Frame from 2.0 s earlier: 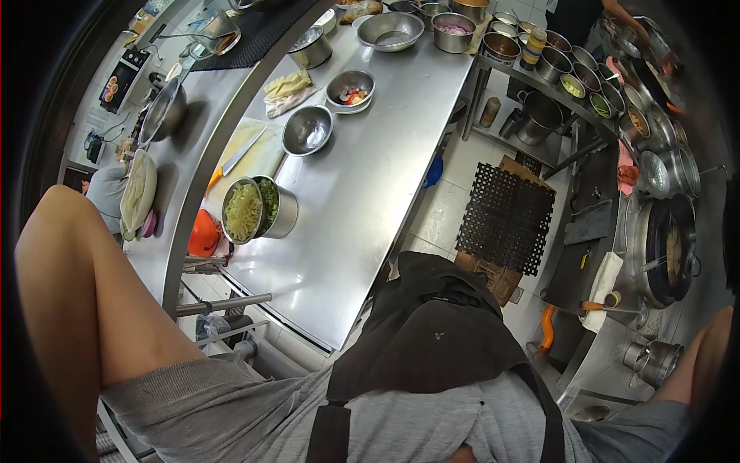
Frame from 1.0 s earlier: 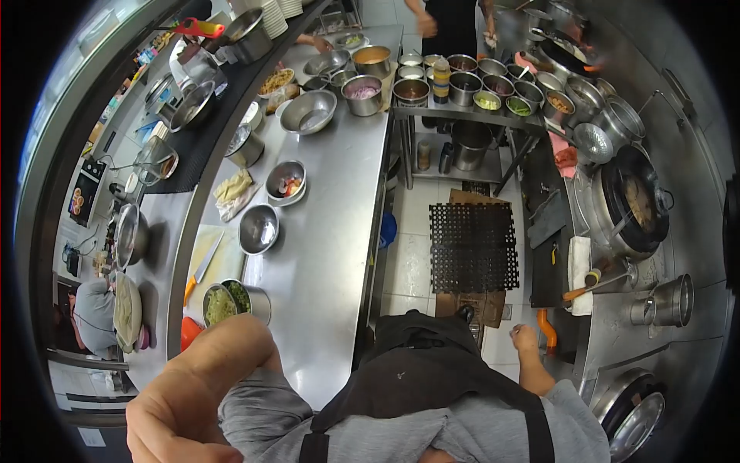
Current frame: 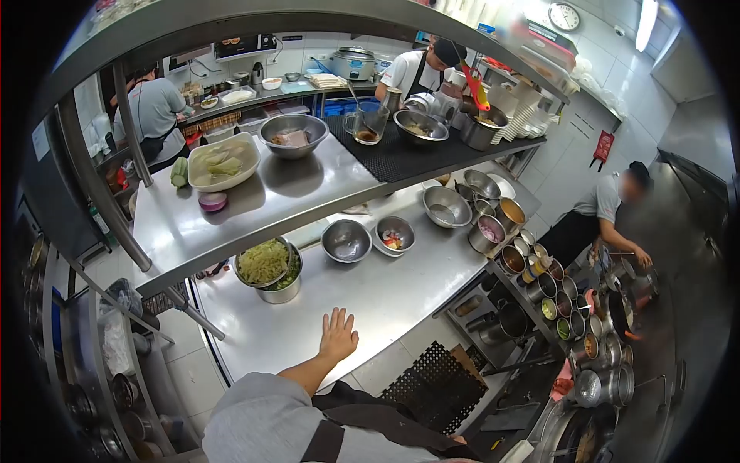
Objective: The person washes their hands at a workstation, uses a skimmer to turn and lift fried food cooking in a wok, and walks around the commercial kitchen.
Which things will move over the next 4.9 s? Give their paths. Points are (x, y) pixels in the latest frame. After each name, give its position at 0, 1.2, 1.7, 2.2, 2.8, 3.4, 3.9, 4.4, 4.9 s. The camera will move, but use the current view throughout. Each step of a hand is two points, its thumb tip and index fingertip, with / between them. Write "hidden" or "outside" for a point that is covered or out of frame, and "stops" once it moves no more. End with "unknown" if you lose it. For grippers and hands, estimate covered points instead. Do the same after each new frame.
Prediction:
left hand: (356, 333)/(350, 315) (356, 333)/(352, 317) (358, 334)/(353, 316) (357, 333)/(353, 316) (355, 333)/(351, 315) (356, 333)/(352, 316) (358, 336)/(357, 318) (355, 333)/(355, 317) (375, 340)/(365, 321)
right hand: (443, 437)/(445, 438) (422, 452)/(426, 453) (427, 446)/(431, 448) (430, 447)/(434, 448) (434, 445)/(433, 445) (430, 450)/(434, 450) (429, 448)/(432, 448) (424, 453)/(425, 452) (438, 447)/(441, 447)

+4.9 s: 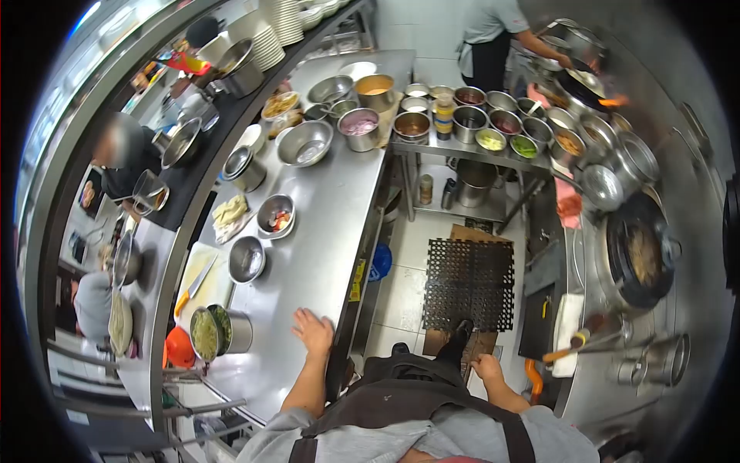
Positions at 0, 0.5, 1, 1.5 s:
left hand: (323, 320)/(302, 312) (348, 307)/(314, 306) stops
right hand: (473, 362)/(478, 359) (537, 306)/(546, 303) (534, 315)/(545, 310) (535, 315)/(541, 311)

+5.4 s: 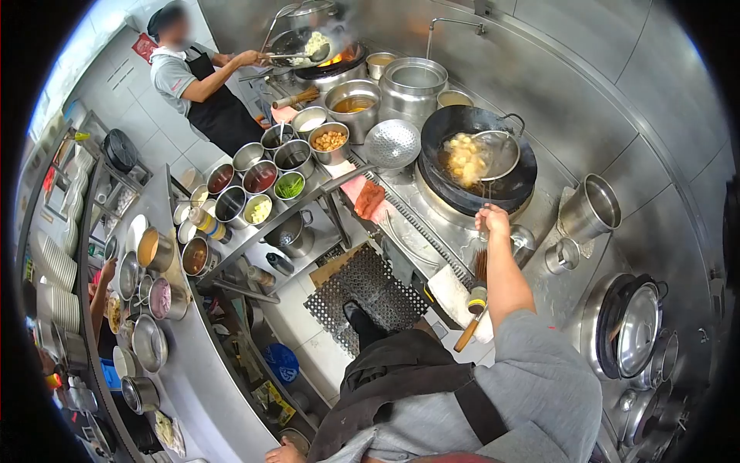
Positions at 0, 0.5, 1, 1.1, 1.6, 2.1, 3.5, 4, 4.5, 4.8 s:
long-handled wire mesh skimmer: (493, 166) (476, 142) (483, 159) (490, 155) (482, 170) hidden hidden hidden hidden hidden
right hand: (481, 208)/(484, 203) (489, 211)/(490, 197) (508, 233)/(507, 214) (513, 224)/(513, 207) (480, 217)/(485, 202) (438, 309)/(440, 306) outside outside outside outside

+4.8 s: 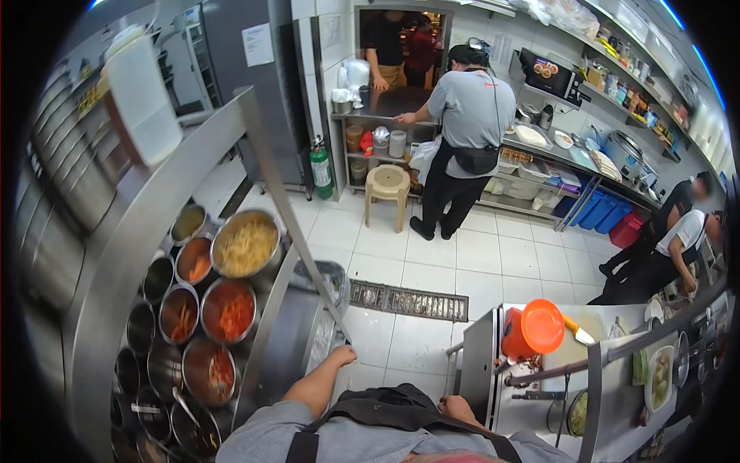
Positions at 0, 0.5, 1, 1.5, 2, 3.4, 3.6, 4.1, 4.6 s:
left hand: (356, 358)/(352, 358) (356, 311)/(352, 313) (354, 275)/(353, 278) (353, 211)/(352, 215) (361, 209)/(359, 210) (374, 200)/(373, 203) (364, 213)/(363, 216) (373, 209)/(372, 211) (452, 235)/(452, 237)
right hand: (439, 405)/(441, 402) (451, 304)/(451, 305) (451, 238)/(451, 241) (455, 217)/(455, 221) (456, 191)/(456, 195) (462, 207)/(463, 211) (448, 219)/(450, 222) (461, 248)/(461, 252) (455, 319)/(455, 322)

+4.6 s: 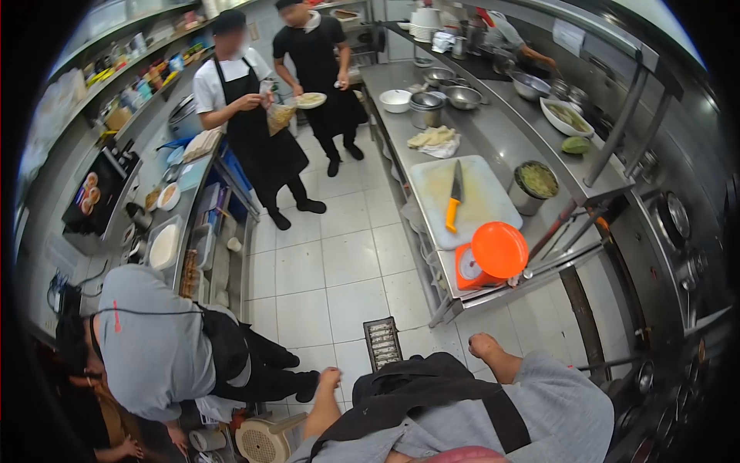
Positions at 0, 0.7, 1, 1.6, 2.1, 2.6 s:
left hand: (340, 374)/(341, 373) (315, 352)/(314, 353) (397, 347)/(394, 346) (500, 343)/(495, 343) (556, 315)/(549, 314) (600, 287)/(596, 287)
right hand: (473, 347)/(472, 346) (462, 369)/(461, 373) (501, 351)/(500, 355) (556, 370)/(552, 371) (589, 368)/(587, 372) (584, 372)/(581, 375)

